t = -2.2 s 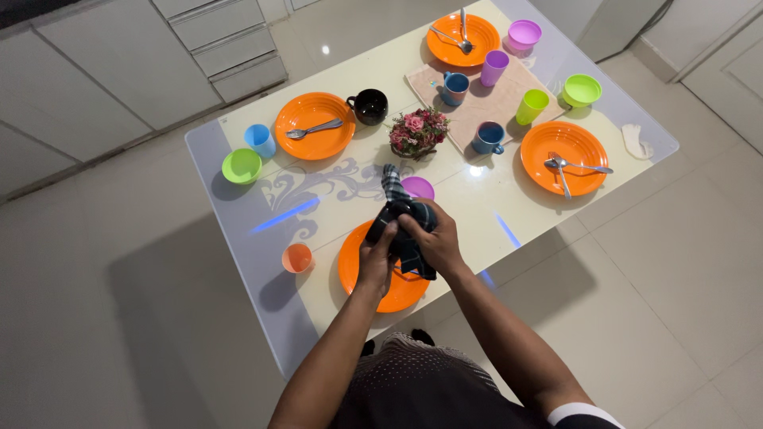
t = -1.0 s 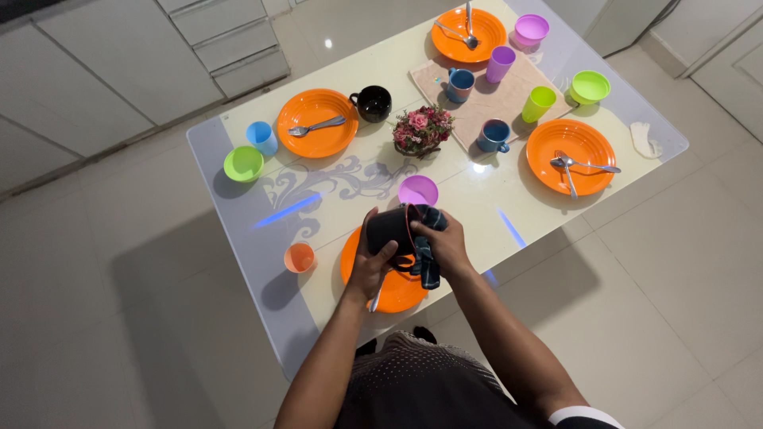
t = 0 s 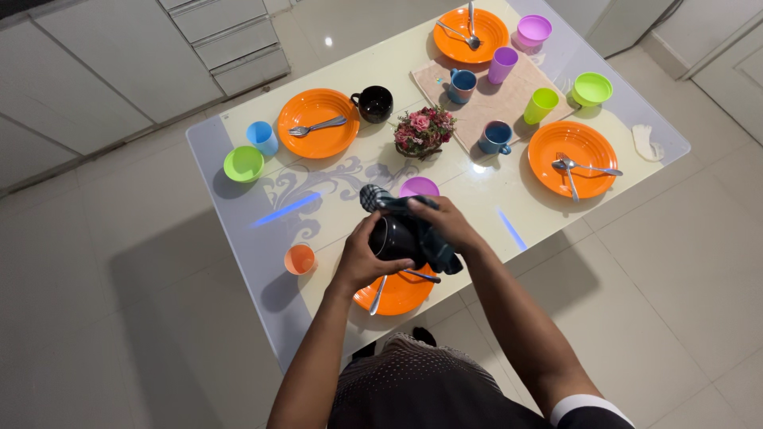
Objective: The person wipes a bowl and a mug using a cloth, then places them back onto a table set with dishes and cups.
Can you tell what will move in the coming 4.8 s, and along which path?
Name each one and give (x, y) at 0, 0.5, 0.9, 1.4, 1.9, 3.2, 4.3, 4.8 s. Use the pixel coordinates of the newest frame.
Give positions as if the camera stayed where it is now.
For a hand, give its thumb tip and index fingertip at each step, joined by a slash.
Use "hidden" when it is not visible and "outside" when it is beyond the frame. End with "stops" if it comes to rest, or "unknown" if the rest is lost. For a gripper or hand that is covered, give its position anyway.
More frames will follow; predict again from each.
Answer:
black mug with red rim: (395, 240) (375, 218) (374, 217) (377, 228) (373, 227) (386, 226) (383, 218) (400, 225)
dark plaid cloth: (420, 226) (408, 236) (401, 256) (408, 265) (397, 264) (413, 250) (410, 208) (422, 218)
left hand: (411, 265)/(385, 210) (383, 226)/(368, 210) (384, 224)/(373, 210) (377, 230)/(380, 217) (371, 226)/(376, 215) (387, 253)/(382, 232) (372, 234)/(377, 237) (393, 240)/(388, 249)
right hand: (411, 202)/(403, 210) (427, 207)/(408, 215) (395, 227)/(394, 217) (388, 236)/(382, 224) (376, 249)/(381, 242) (407, 226)/(413, 224) (402, 237)/(415, 219) (416, 225)/(426, 214)

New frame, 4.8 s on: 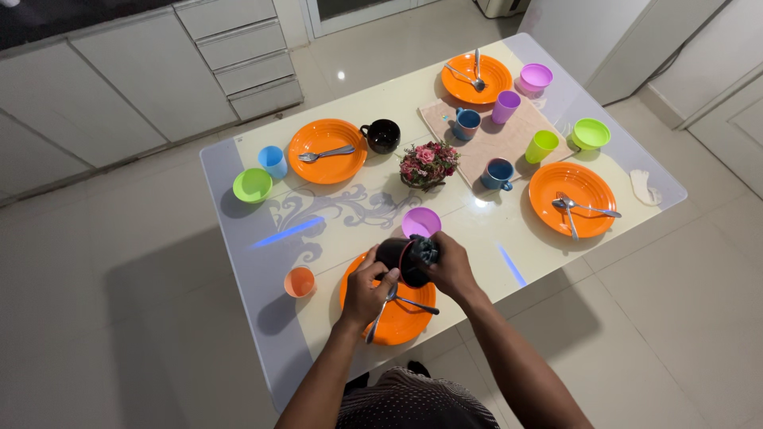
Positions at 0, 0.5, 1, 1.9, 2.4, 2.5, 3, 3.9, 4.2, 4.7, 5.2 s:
black mug with red rim: (403, 259) (412, 278) (410, 254) (418, 240) (398, 249) (401, 258) (397, 261) (414, 249) (394, 251) (356, 236) (345, 234)
dark plaid cloth: (424, 253) (419, 278) (455, 246) (426, 244) (393, 252) (394, 257) (400, 254) (464, 236) (443, 226) (381, 198) (374, 187)
left hand: (395, 273)/(390, 282) (398, 278)/(403, 280) (391, 266)/(393, 275) (407, 256)/(403, 263) (379, 251)/(384, 257) (379, 255)/(381, 263) (383, 255)/(388, 247) (394, 260)/(394, 248) (376, 263)/(372, 251) (334, 249)/(333, 239) (322, 244)/(329, 237)
right hand: (418, 259)/(428, 249) (412, 266)/(409, 256) (443, 245)/(454, 244) (417, 263)/(414, 251) (399, 277)/(398, 263) (401, 278)/(398, 266) (385, 278)/(397, 262) (459, 235)/(463, 227) (435, 223)/(438, 220) (376, 197)/(390, 194) (374, 192)/(384, 184)

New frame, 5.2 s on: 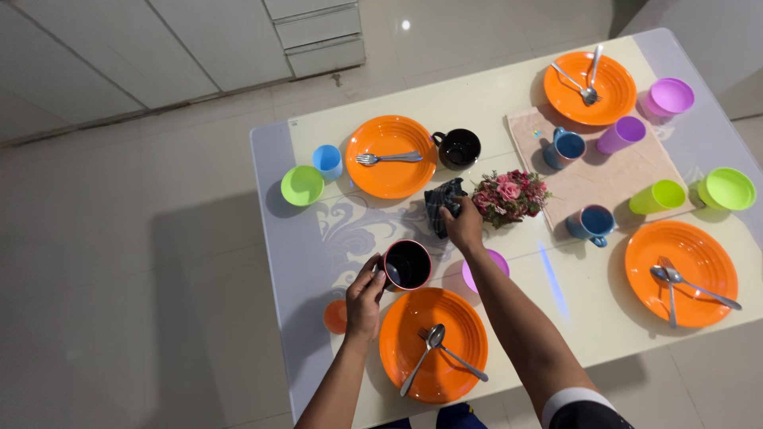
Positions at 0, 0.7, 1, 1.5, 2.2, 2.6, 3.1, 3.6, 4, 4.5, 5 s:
black mug with red rim: (405, 266) (428, 276) (423, 287) (422, 289) (424, 308) (440, 325) (459, 323) (459, 306) (466, 298) (484, 279) (481, 272)
purple plastic bowl: (485, 272) (485, 272) (485, 272) (485, 272) (485, 272) (485, 272) (485, 272) (485, 272) (485, 272) (558, 280) (573, 282)
left hand: (379, 275)/(386, 265) (402, 291)/(407, 274) (399, 294)/(403, 283) (407, 306)/(400, 281) (413, 333)/(400, 304) (423, 350)/(415, 320) (444, 343)/(441, 315) (447, 319)/(445, 296) (457, 311)/(451, 293) (480, 289)/(481, 280) (479, 281)/(480, 273)
right hand: (443, 209)/(455, 201) (419, 304)/(436, 258) (426, 320)/(425, 267) (420, 326)/(431, 267) (404, 335)/(434, 295) (424, 357)/(451, 312) (447, 359)/(475, 310) (477, 338)/(483, 288) (511, 281)/(525, 273) (566, 289)/(566, 286) (581, 289)/(579, 287)

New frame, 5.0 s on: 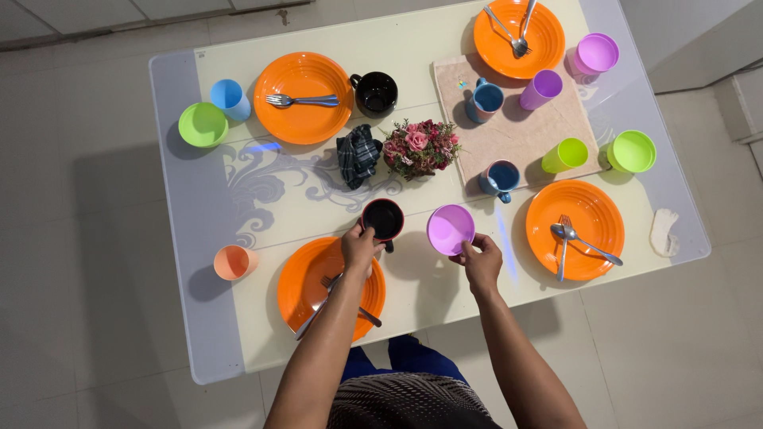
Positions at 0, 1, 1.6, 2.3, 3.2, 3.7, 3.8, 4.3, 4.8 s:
black mug with red rim: (381, 220) (374, 209) stops
purple plastic bowl: (451, 230) (433, 233) (353, 227) (293, 211) (301, 208) stops
left hand: (373, 228)/(377, 220) (364, 215)/(367, 207) (326, 229)/(328, 219) (281, 226)/(279, 214) (293, 225)/(272, 204) (286, 271)/(278, 249) (281, 282)/(274, 260) (276, 296)/(278, 291) (273, 300)/(276, 295)
right hand: (464, 239)/(465, 237) (448, 240)/(448, 238) (373, 231)/(375, 227) (315, 210)/(316, 199) (320, 211)/(327, 196) (347, 258)/(353, 245) (362, 270)/(369, 256) (371, 286)/(378, 270) (368, 285)/(374, 269)

